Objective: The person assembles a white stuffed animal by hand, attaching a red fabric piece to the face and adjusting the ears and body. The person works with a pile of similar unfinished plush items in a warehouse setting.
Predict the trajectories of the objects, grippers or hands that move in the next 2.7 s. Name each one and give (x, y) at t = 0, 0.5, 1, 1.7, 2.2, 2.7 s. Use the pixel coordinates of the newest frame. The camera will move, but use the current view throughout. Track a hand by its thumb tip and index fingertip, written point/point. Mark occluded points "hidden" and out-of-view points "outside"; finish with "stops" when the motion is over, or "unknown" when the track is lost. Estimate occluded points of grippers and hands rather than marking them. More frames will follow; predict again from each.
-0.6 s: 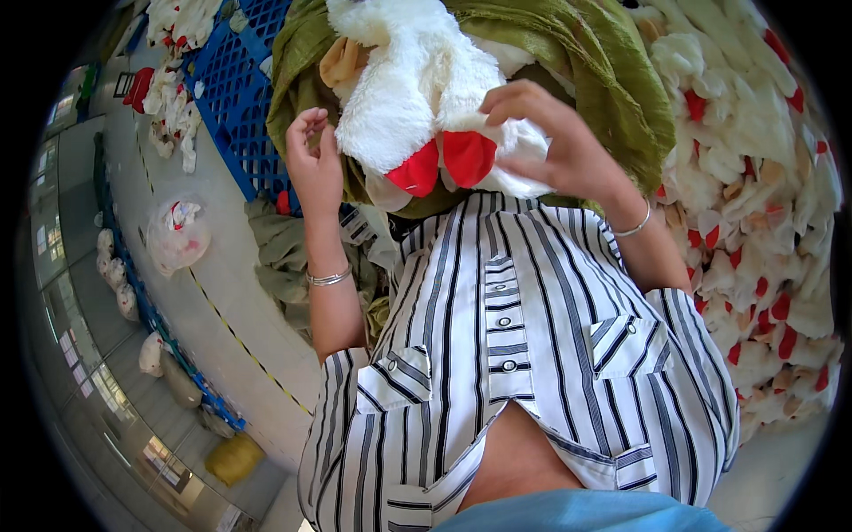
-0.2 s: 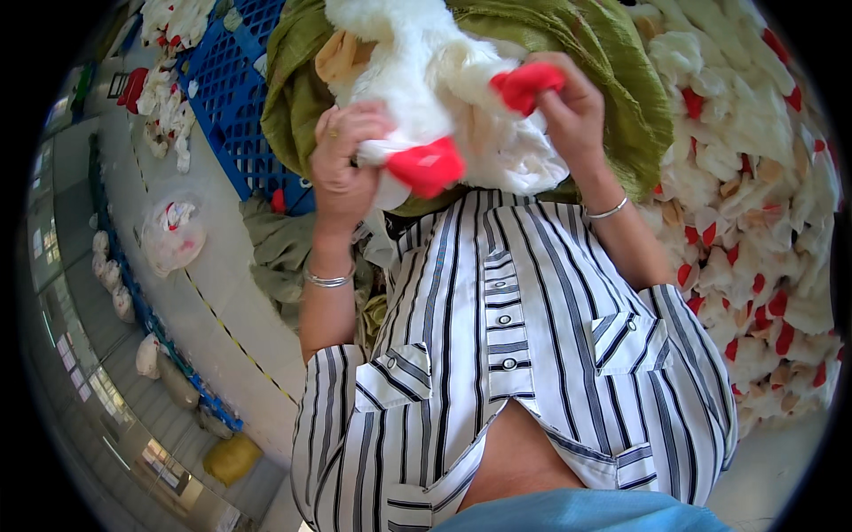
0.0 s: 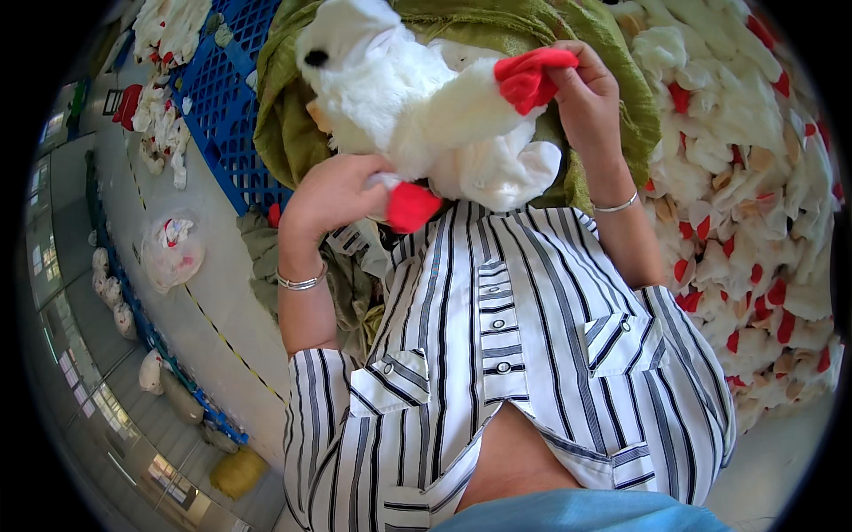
white plush animal skin with red paws: (406, 101) (389, 96) (393, 98) (390, 106) (370, 99) (363, 106)
left hand: (372, 181)/(382, 177) (486, 101)/(482, 85) (436, 86)/(447, 74) (387, 168)/(412, 168) (278, 167)/(303, 193) (306, 157)/(314, 135)
right hand: (554, 56)/(545, 51) (525, 58)/(519, 49) (489, 86)/(474, 57) (533, 38)/(515, 37) (373, 164)/(375, 130) (364, 131)/(367, 136)

